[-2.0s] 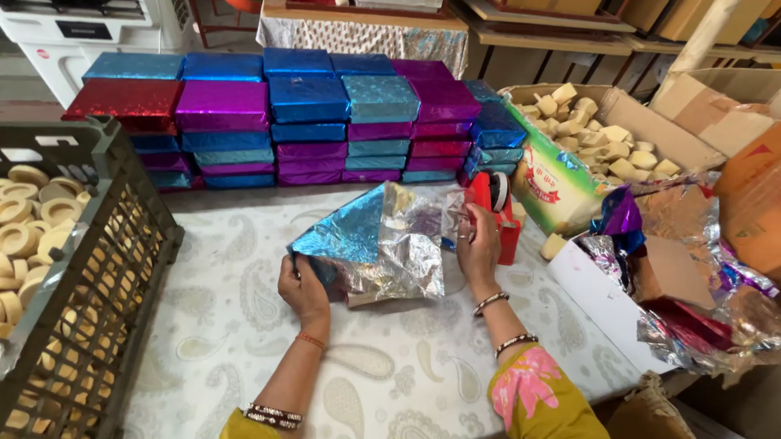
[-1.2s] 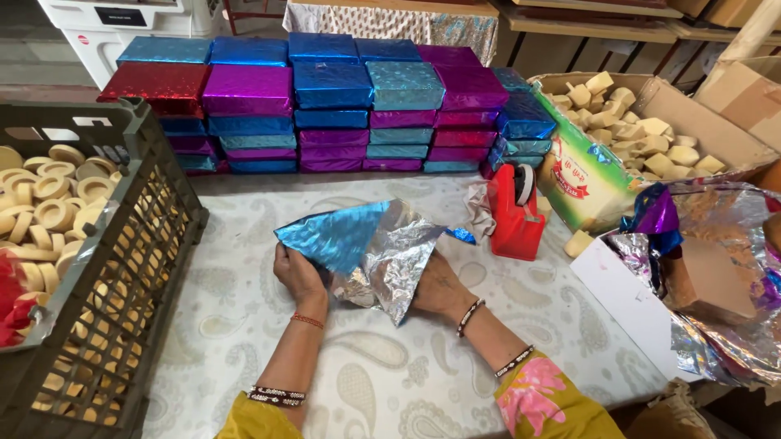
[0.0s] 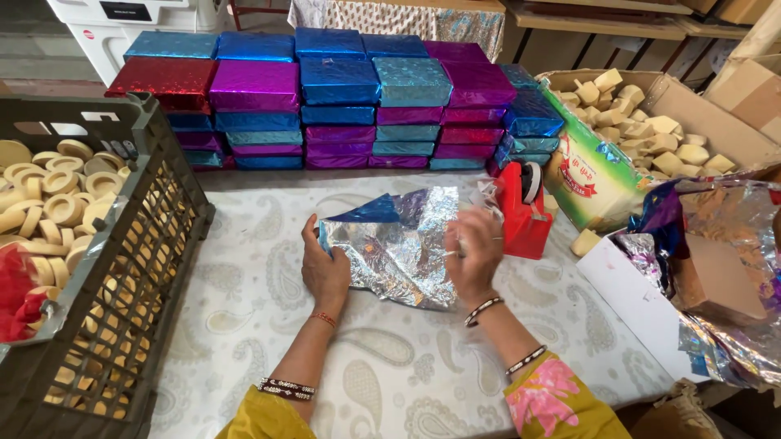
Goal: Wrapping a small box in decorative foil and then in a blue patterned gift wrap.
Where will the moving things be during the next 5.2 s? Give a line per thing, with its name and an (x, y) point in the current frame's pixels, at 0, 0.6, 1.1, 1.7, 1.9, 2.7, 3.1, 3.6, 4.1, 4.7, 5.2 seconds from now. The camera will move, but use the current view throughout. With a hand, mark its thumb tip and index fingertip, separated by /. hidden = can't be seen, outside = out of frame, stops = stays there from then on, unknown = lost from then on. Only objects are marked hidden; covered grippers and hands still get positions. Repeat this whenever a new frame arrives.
blue and silver foil wrapping sheet: (393, 248) (369, 243) (379, 254) (379, 266) (387, 268) (386, 270) (396, 263) (391, 268) stops
small cream box with floral print: (461, 221) (462, 227) (462, 227) (462, 227) (462, 227) (462, 227) (462, 227) (461, 224) (462, 224) (449, 225) (446, 229)
left hand: (334, 251)/(311, 215) (402, 275)/(411, 262) (359, 257)/(345, 235) (325, 243)/(292, 216) (337, 241)/(320, 210) (386, 275)/(369, 239) stops
right hand: (450, 228)/(453, 220) (403, 294)/(397, 271) (406, 292)/(400, 279) (404, 274)/(401, 247) (403, 280)/(398, 248) (399, 290)/(400, 263) (484, 216)/(489, 208) (473, 225)/(496, 206) (471, 227)/(493, 209) (465, 228)/(493, 202) (474, 223)/(487, 212)

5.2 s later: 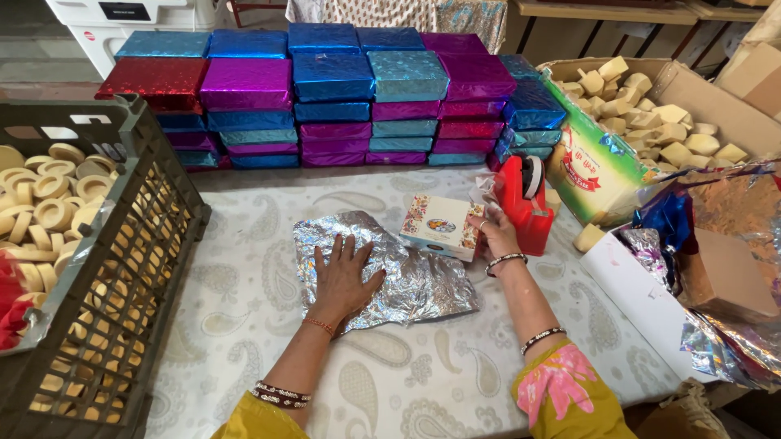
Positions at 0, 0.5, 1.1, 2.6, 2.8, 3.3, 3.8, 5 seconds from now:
small cream box with floral print: (443, 226) (448, 201) (419, 225) (384, 261) (383, 260) (384, 259) (384, 259) (377, 262)
small blue and silver foil scrap: hidden hidden hidden (380, 264) (380, 266) (384, 256) (373, 259) (249, 223)
left hand: (383, 273)/(368, 242) (382, 272)/(368, 242) (382, 274)/(366, 240) (364, 244)/(358, 233) (376, 254)/(372, 251) (378, 263)/(375, 260) (368, 262)/(363, 261) (249, 231)/(245, 236)
right hand: (471, 219)/(486, 207) (484, 204)/(486, 191) (449, 220)/(455, 203) (403, 259)/(401, 246) (404, 257)/(400, 246) (402, 257)/(401, 246) (401, 260)/(399, 253) (400, 263)/(399, 255)

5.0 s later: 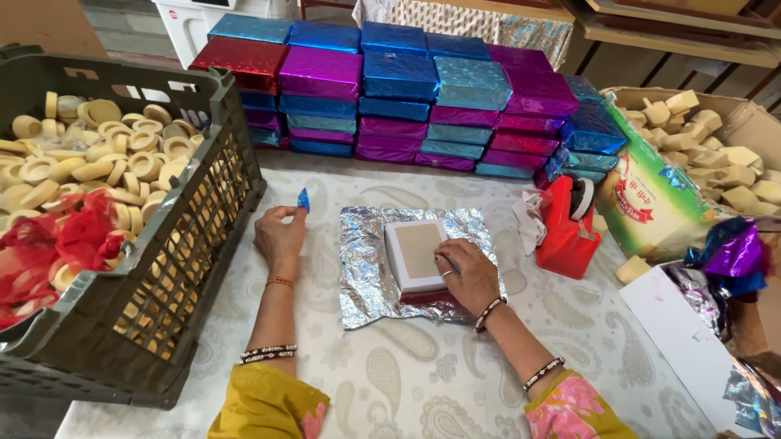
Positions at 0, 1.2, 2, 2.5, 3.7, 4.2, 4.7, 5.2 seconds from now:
small blue and silver foil scrap: (304, 201) (322, 211) (293, 205) stops
left hand: (302, 209)/(298, 213) (281, 200)/(278, 186) (297, 222)/(280, 205) (321, 217)/(312, 214) (366, 251)/(345, 252) (376, 231)/(370, 236) (377, 223)/(370, 233) (380, 221)/(375, 232)
right hand: (440, 260)/(440, 253) (440, 260)/(440, 252) (439, 259)/(439, 251) (439, 258)/(440, 252) (430, 268)/(436, 252) (417, 296)/(416, 255) (422, 288)/(424, 251) (423, 289)/(428, 250)

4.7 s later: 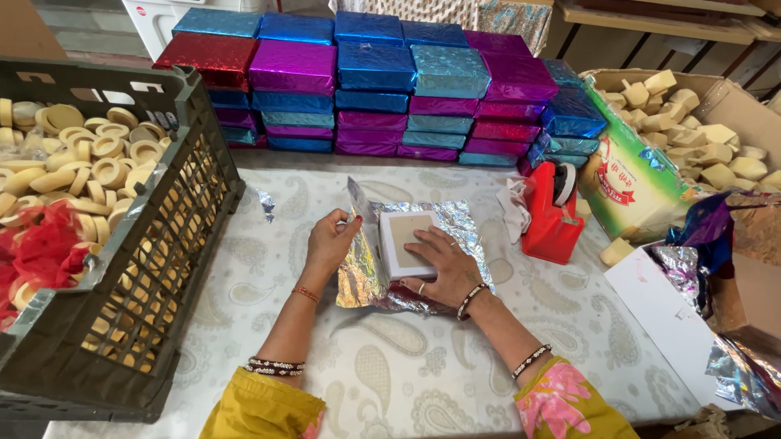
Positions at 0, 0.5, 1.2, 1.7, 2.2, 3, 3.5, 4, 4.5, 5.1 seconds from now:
blue and silver foil wrapping sheet: (406, 256) (410, 255) (419, 250) (426, 250) (426, 252) (412, 255) (396, 255) (393, 258) stops
small cream box with floral print: (409, 245) (414, 243) (417, 241) (425, 243) (411, 238) (410, 235) (403, 240) (402, 241) (404, 242) (404, 249)
left hand: (360, 220)/(353, 231) (362, 218)/(358, 230) (401, 232)/(407, 227) (441, 285)/(438, 251) (394, 264)/(411, 240) (404, 272)/(416, 237) (364, 268)/(398, 225) (366, 271)/(401, 212) (365, 272)/(398, 208) (368, 271)/(396, 206)
right hand: (408, 284)/(408, 246) (409, 285)/(413, 245) (419, 274)/(421, 243) (454, 235)/(444, 228) (455, 233)/(450, 222) (444, 252)/(435, 229) (428, 249)/(436, 217) (430, 250)/(437, 218) (427, 210)/(435, 171) (453, 230)/(444, 223)

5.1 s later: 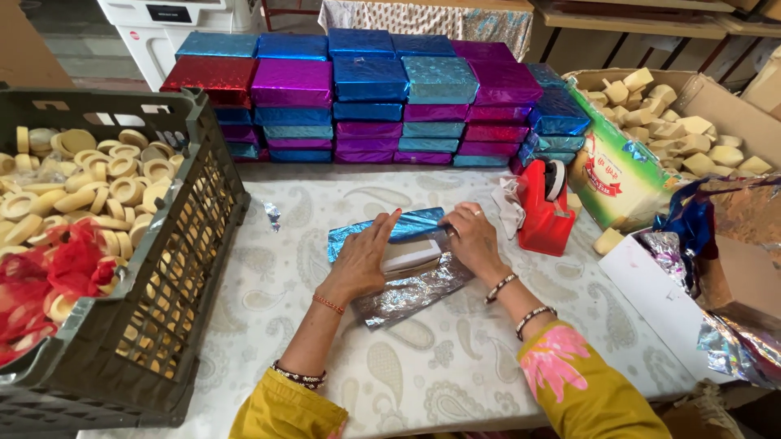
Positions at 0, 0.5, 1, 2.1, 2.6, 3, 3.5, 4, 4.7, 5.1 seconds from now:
blue and silver foil wrapping sheet: (400, 262) (396, 263) (394, 259) (396, 253) (396, 246) stops
left hand: (373, 273)/(396, 209) (377, 273)/(391, 238) (388, 272)/(396, 242) (415, 271)/(413, 265) (418, 296)/(415, 293) (415, 262)/(416, 254) (408, 250)/(403, 250) (412, 269)/(401, 241) (408, 258)/(401, 235) (407, 261)/(389, 226)
right hand: (451, 230)/(442, 224) (458, 235)/(451, 225) (421, 265)/(417, 246) (423, 269)/(410, 237) (427, 266)/(411, 237) (424, 253)/(413, 236) (428, 260)/(420, 241) (431, 256)/(421, 241) (427, 250)/(422, 240) (426, 249)/(423, 240)

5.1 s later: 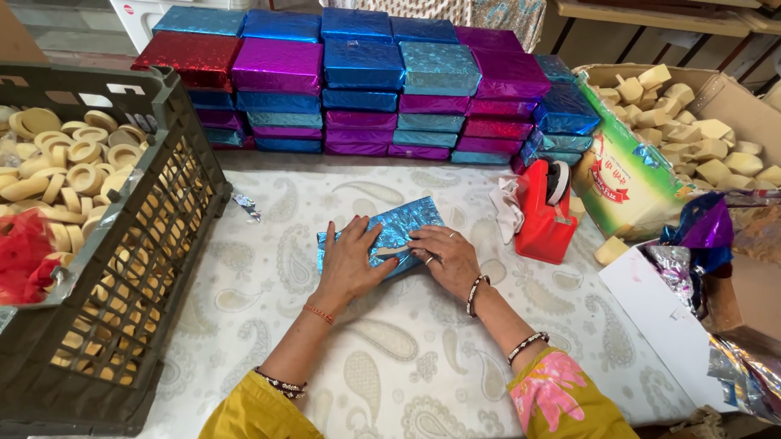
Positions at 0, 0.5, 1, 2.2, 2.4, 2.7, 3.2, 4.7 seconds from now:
blue and silver foil wrapping sheet: (383, 243) (390, 253) (390, 253) (397, 253) (397, 253) (397, 254) (391, 252) (384, 250)
left hand: (394, 264)/(377, 226) (397, 266)/(389, 237) (396, 266)/(399, 250) (396, 265)/(399, 249) (396, 265)/(398, 251) (396, 265)/(398, 252) (395, 264)/(398, 251) (407, 262)/(404, 255)
right hand: (415, 252)/(411, 243) (417, 255)/(422, 249) (427, 235)/(432, 226) (456, 258)/(462, 249) (455, 251)/(461, 243) (461, 230)/(469, 222) (420, 261)/(421, 235) (421, 249)/(426, 239)

